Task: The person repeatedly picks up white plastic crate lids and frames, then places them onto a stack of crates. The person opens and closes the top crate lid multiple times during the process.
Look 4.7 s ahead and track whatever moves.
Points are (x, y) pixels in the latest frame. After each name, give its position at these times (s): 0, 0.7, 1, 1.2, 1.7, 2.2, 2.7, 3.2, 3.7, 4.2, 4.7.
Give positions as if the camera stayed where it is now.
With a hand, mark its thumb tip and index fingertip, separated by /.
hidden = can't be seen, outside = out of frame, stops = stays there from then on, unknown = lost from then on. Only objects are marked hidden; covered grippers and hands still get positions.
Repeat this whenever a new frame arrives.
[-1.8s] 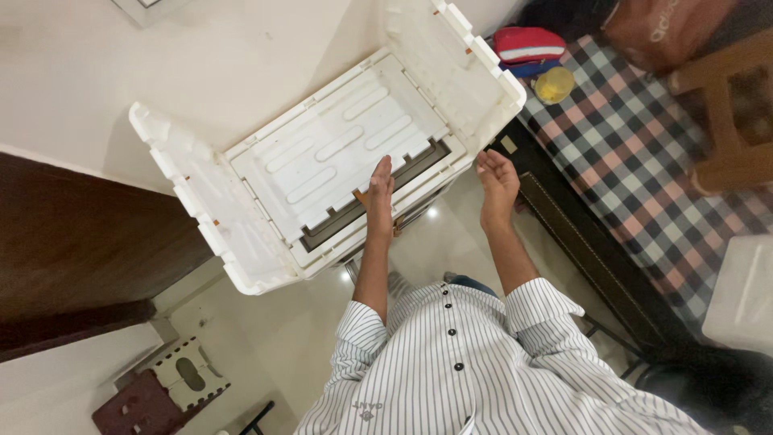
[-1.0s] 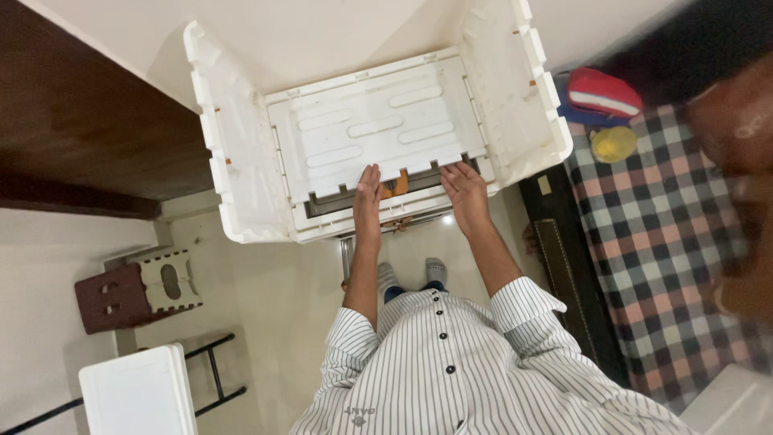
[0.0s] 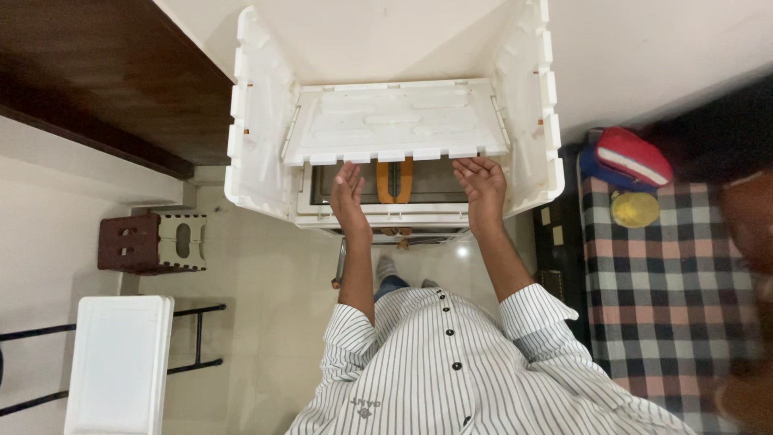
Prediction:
white ribbed crate panel: (394, 121) (413, 74) (410, 44) (408, 46) (404, 50) (410, 48) (406, 61) stops
crate door panel with orange handles: (394, 181) (394, 181) (394, 181) (394, 181) (394, 181) (394, 181) (394, 181) (394, 181) (394, 181) (394, 181) (412, 160)
left hand: (338, 177)/(348, 162) (343, 90)/(343, 72) (346, 42)/(342, 16) (350, 37)/(343, 9) (350, 40)/(343, 13) (360, 38)/(350, 9) (336, 43)/(309, 10) (311, 56)/(282, 42) (315, 62)/(295, 41) (376, 115)/(375, 113) (397, 141)/(394, 134)
right hand: (471, 173)/(474, 158) (491, 97)/(512, 60) (483, 61)/(512, 17) (480, 59)/(509, 15) (507, 38)/outside (514, 41)/(563, 5) (510, 43)/(546, 8) (500, 45)/(533, 15) (485, 53)/(522, 13) (433, 124)/(437, 114) (427, 149)/(427, 135)

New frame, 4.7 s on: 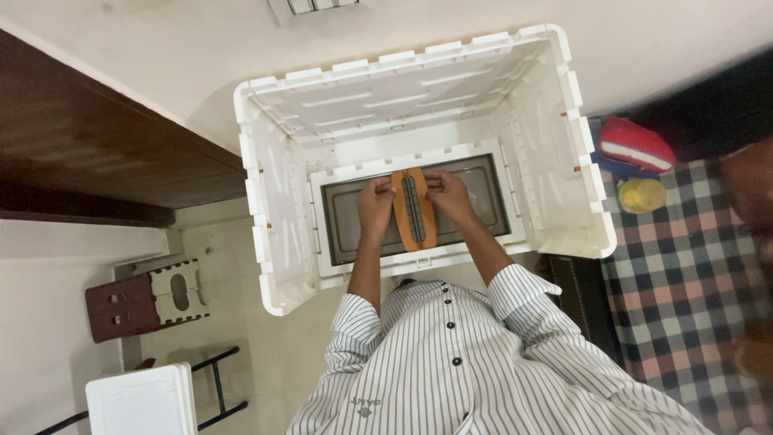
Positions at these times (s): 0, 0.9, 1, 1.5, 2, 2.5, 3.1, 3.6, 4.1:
crate door panel with orange handles: (413, 209) (409, 205) (409, 208) (419, 232) (427, 281) (431, 319) (442, 375) (428, 378) (431, 388)
left hand: (393, 189)/(389, 181) (393, 197)/(387, 188) (393, 199)/(385, 191) (402, 222)/(391, 226) (408, 267)/(396, 279) (409, 306)/(407, 318) (407, 328)/(404, 341) (403, 356)/(402, 366) (429, 376)/(437, 386)
right hand: (427, 192)/(425, 175) (422, 196)/(420, 180) (423, 198)/(421, 183) (430, 224)/(430, 206) (454, 277)/(456, 269) (580, 348)/(590, 355) (590, 355)/(622, 343) (551, 341)/(588, 321) (548, 341)/(599, 319)

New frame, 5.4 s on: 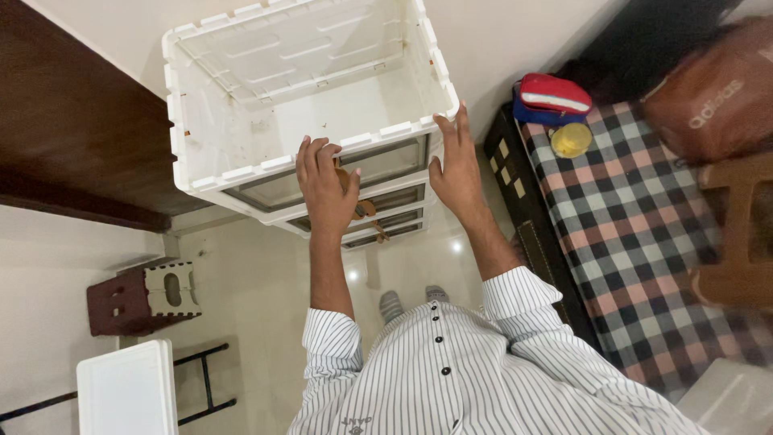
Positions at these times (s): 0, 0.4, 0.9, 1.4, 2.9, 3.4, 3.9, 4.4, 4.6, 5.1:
crate door panel with orange handles: (336, 178) (330, 179) (327, 178) (332, 181) (376, 165) (373, 174) (365, 173) (357, 164) stops
left hand: (356, 173)/(339, 150) (357, 173)/(340, 150) (339, 171)/(309, 138) (279, 192)/(249, 164) (217, 201)/(188, 180) (226, 211)/(205, 190) (231, 230)/(209, 209) (245, 286)/(224, 269) (238, 325)/(219, 305) (188, 429)/(176, 402)
right hand: (439, 159)/(439, 114) (435, 159)/(435, 113) (420, 156)/(436, 109) (372, 167)/(369, 136) (290, 185)/(280, 163) (300, 201)/(290, 180) (305, 203)/(295, 186) (325, 240)/(314, 212) (330, 255)/(307, 225) (257, 330)/(245, 295)

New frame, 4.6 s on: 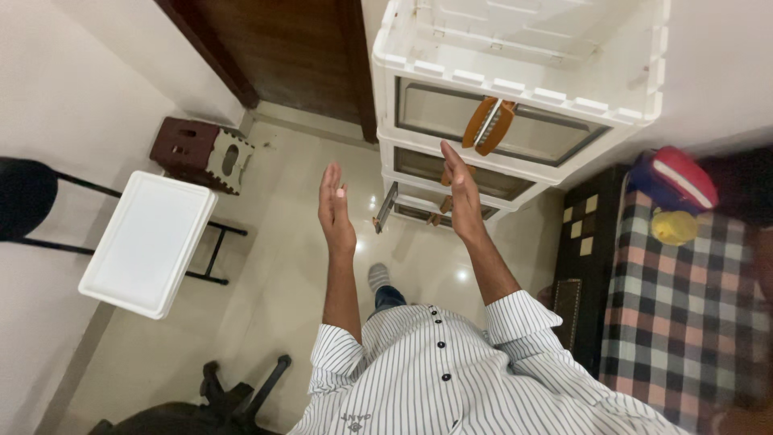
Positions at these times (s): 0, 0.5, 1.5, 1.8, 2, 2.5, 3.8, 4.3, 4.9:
white rectangular plastic frame: (149, 243) (149, 243) (149, 243) (149, 243) (149, 243) (149, 243) (257, 298) (253, 295) (255, 279)
left hand: (339, 190)/(330, 166) (256, 243)/(252, 219) (128, 344)/(129, 326) (135, 375)/(137, 359) (150, 386)/(154, 371) (191, 381)/(195, 372) (234, 377)/(222, 380) (214, 385)/(202, 385) (191, 376)/(185, 377)
right hand: (463, 177)/(446, 145) (370, 198)/(358, 170) (194, 266)/(199, 255) (203, 283)/(208, 276) (221, 288)/(226, 285) (269, 285)/(274, 287) (323, 268)/(328, 265) (329, 272)/(328, 263) (331, 257)/(327, 244)

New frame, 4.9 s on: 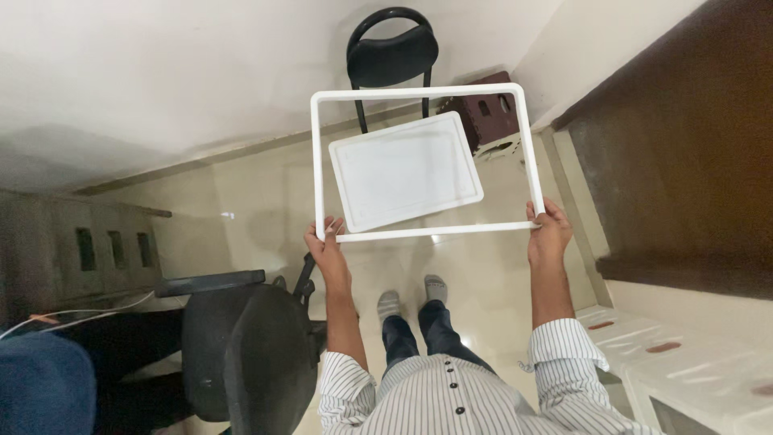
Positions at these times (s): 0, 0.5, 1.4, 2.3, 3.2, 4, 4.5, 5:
white rectangular plastic frame: (425, 162) (499, 158) outside hidden hidden hidden hidden hidden
left hand: (329, 228)/(321, 221) (337, 191)/(323, 174) (442, 136)/(447, 78) (737, 290)/outside outside outside outside outside
right hand: (535, 218)/(541, 199) (602, 176)/(610, 150) outside outside outside outside outside outside

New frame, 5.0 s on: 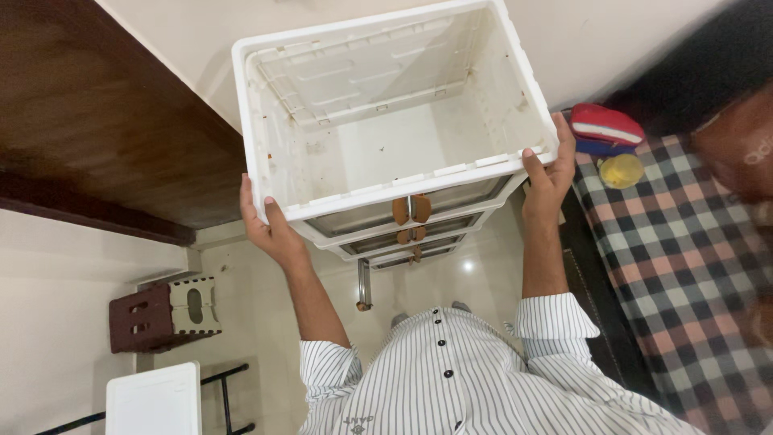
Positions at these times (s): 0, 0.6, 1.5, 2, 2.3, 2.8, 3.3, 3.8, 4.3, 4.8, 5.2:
white rectangular plastic frame: (390, 109) (392, 100) (391, 105) (392, 106) (390, 108) (387, 103) (392, 93) (395, 87) (395, 95) (402, 113) (386, 105)
left hand: (270, 200)/(246, 176) (271, 199)/(247, 174) (266, 200)/(249, 173) (261, 195)/(255, 176) (266, 200)/(256, 177) (267, 194)/(257, 169) (307, 175)/(266, 163) (309, 166)/(268, 153) (421, 144)/(395, 106) (444, 53)/(450, 10) outside
right hand: (524, 153)/(554, 117) (530, 145)/(565, 110) (523, 143)/(545, 112) (520, 146)/(545, 115) (519, 146)/(542, 118) (518, 143)/(541, 116) (520, 132)/(537, 102) (520, 119)/(531, 83) (524, 108)/(533, 65) (520, 71)/(528, 22) (508, 36)/outside

